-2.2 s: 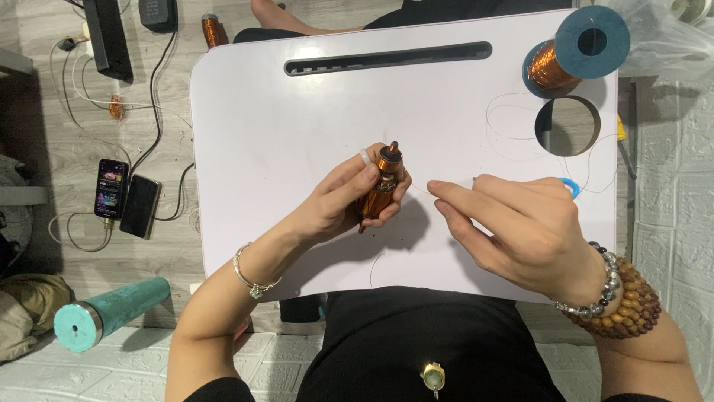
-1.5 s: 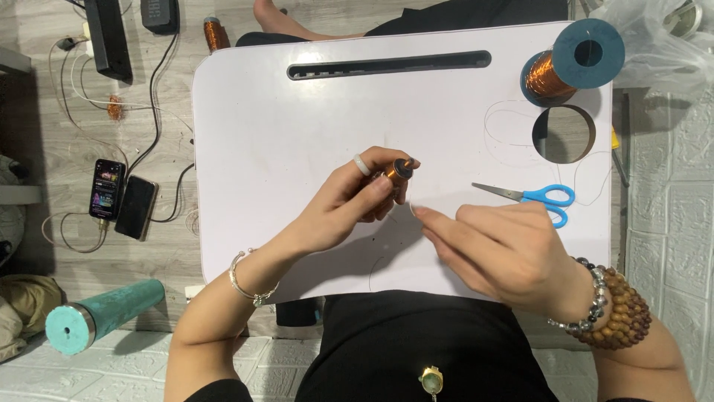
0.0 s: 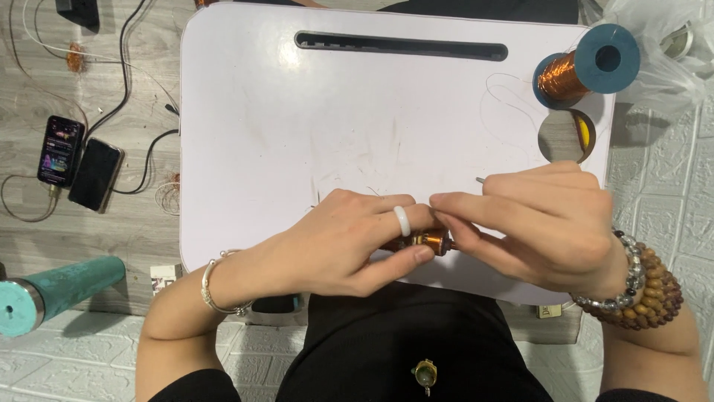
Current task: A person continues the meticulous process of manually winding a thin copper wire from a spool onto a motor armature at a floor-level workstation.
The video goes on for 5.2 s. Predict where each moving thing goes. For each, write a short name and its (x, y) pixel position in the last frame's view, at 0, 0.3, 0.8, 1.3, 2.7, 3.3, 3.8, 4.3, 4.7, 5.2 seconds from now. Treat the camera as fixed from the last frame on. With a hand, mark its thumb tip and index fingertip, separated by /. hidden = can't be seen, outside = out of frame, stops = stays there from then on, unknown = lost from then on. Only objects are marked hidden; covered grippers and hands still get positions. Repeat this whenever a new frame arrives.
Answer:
copper-wound motor armature: (399, 239) (399, 241) (400, 237) (399, 220) (368, 219) (372, 233) (371, 234) (380, 241) (382, 216) (380, 189)
thin copper wire strand: (433, 210) (426, 208) (416, 247) (423, 259) (439, 221) (438, 213) (435, 215) (427, 205) (432, 189) (431, 208)
left hand: (426, 251)/(442, 230) (435, 259)/(407, 242) (434, 263)/(419, 230) (437, 229)/(436, 197) (441, 223)/(418, 197) (446, 251)/(417, 223) (439, 249)/(414, 220) (434, 262)/(405, 238) (423, 232)/(428, 193) (421, 199)/(419, 160)
right hand: (443, 212)/(439, 198) (431, 212)/(432, 198) (429, 258)/(419, 250) (429, 281)/(425, 270) (446, 222)/(448, 222) (444, 200)/(444, 195) (441, 205)/(441, 194) (432, 193)/(430, 190) (442, 190)/(433, 185) (444, 242)/(440, 225)

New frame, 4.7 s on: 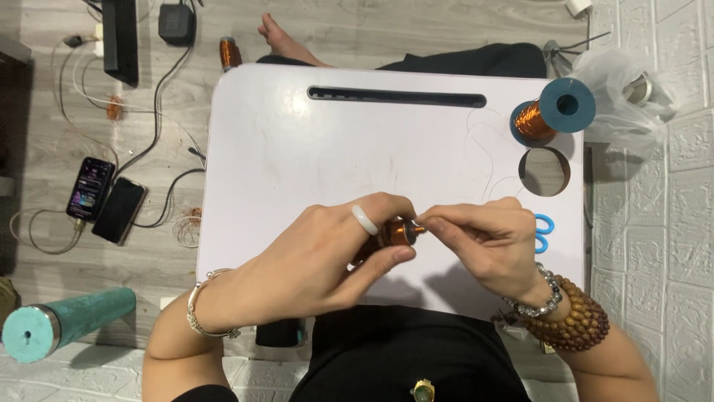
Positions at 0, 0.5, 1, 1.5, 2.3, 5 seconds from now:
copper-wound motor armature: (374, 241) (373, 220) (393, 245) (378, 256) (369, 250) (307, 168)
thin copper wire strand: (418, 220) (417, 236) (409, 247) (430, 226) (433, 199) hidden
left hand: (408, 254)/(413, 222) (408, 227)/(405, 195) (413, 254)/(410, 226) (425, 273)/(430, 233) (407, 267)/(403, 257) (336, 173)/(338, 161)
right hand: (429, 222)/(421, 218) (430, 266)/(426, 251) (436, 257)/(419, 242) (440, 233)/(432, 215) (456, 151)/(447, 155) (692, 143)/(694, 115)

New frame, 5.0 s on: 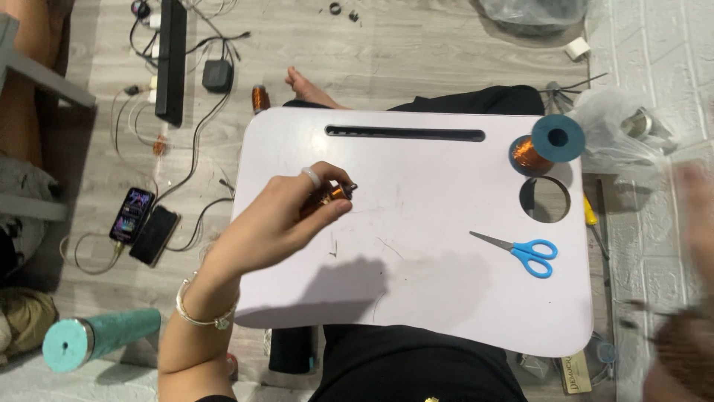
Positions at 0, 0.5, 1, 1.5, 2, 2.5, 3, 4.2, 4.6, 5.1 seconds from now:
copper-wound motor armature: (320, 201) (354, 189) (371, 191) (352, 185) (333, 192) (308, 202) (286, 210) (199, 237) (191, 238) (162, 220)
thin copper wire strand: hidden (393, 202) (416, 194) (420, 164) (421, 165) (420, 169) (422, 173) (431, 184) (430, 189) (415, 178)
left hand: (346, 206)/(348, 194) (388, 188)/(391, 174) (411, 193)/(413, 174) (387, 188)/(387, 167) (370, 194)/(368, 171) (342, 205)/(344, 179) (318, 215)/(323, 187) (226, 236)/(235, 200) (216, 238)/(226, 200) (177, 217)/(184, 178)
right hand: (683, 179)/(685, 153) (397, 209)/(400, 213) (420, 185)/(429, 191) (448, 147)/(456, 156) (481, 145)/(483, 149) (507, 131)/(514, 140) (532, 133)/(537, 141) (648, 117)/(651, 128) (672, 123)/(680, 135) (654, 128)/(657, 138)

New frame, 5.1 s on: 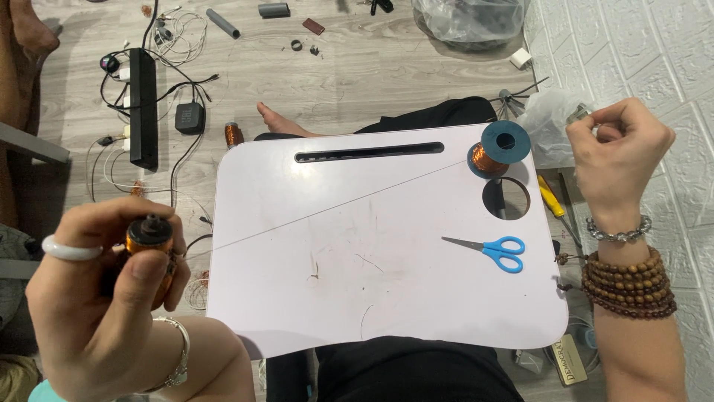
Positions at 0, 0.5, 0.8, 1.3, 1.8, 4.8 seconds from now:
copper-wound motor armature: (134, 259) (220, 221) (289, 214) (297, 208) (268, 225) outside
thin copper wire strand: (377, 192) (304, 217) (337, 209) (343, 206) (344, 191) (241, 207)
left hand: (148, 254)/(154, 218) (256, 217)/(256, 192) (322, 208)/(321, 183) (331, 208)/(326, 182) (310, 219)/(304, 194) outside
right hand: (588, 122)/(591, 130) (534, 167)/(566, 95) (344, 223)/(342, 190) (326, 207)/(352, 211) (372, 177)/(375, 183) (450, 156)/(447, 156)

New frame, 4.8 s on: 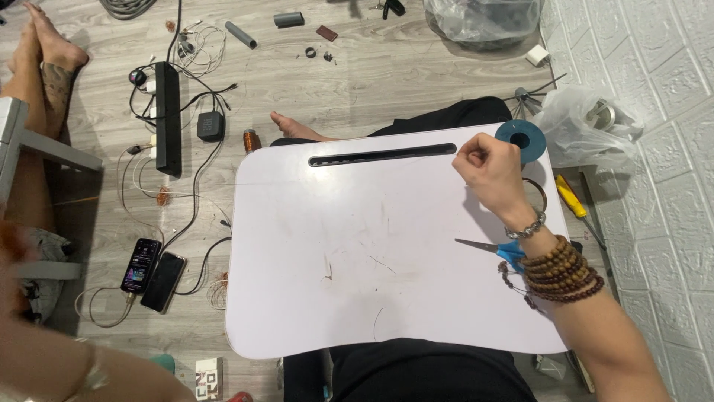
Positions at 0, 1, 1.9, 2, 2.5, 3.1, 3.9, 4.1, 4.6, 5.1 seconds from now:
copper-wound motor armature: (9, 255) (316, 228) stops
thin copper wire strand: (257, 212) (437, 202) (445, 197) (445, 198) (456, 203) (451, 207) (442, 229) (444, 212) (440, 211) (436, 219)
left hand: (19, 232)/(25, 225) (433, 208)/(440, 198) (400, 197)/(406, 196) (394, 205)/(403, 203) (393, 216)/(400, 215) (436, 219)/(443, 209) (433, 225)/(444, 207) (425, 218)/(433, 205) (418, 225)/(426, 212) (420, 231)/(428, 219)
right hand: (462, 159)/(459, 159) (439, 196)/(436, 192) (487, 176)/(481, 176) (500, 166)/(493, 165) (500, 178)/(484, 176) (469, 209)/(457, 205) (445, 229)/(443, 226) (461, 214)/(458, 217) (464, 213)/(449, 213) (446, 229)/(441, 220)

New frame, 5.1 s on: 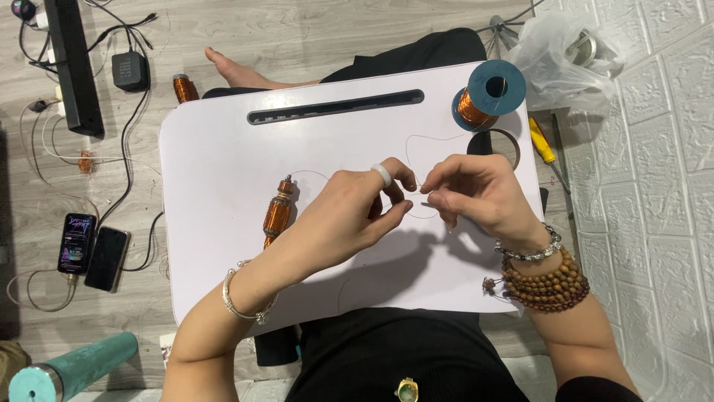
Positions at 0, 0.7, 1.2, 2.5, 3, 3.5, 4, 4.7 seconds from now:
thin copper wire strand: (418, 190) (420, 186) (410, 185) (410, 163) (425, 171) (424, 185) (420, 162) (406, 152)
left hand: (401, 207)/(410, 191) (392, 209)/(397, 195) (392, 207)/(398, 184) (444, 230)/(414, 200) (405, 191)/(419, 198) (413, 221)/(426, 234) (416, 211)/(438, 207) (386, 193)/(417, 181)
right hand: (430, 200)/(423, 190) (441, 186)/(433, 183) (454, 181)/(443, 183) (426, 192)/(424, 171) (437, 197)/(430, 185) (420, 210)/(418, 195) (437, 203)/(420, 183) (453, 156)/(442, 154)

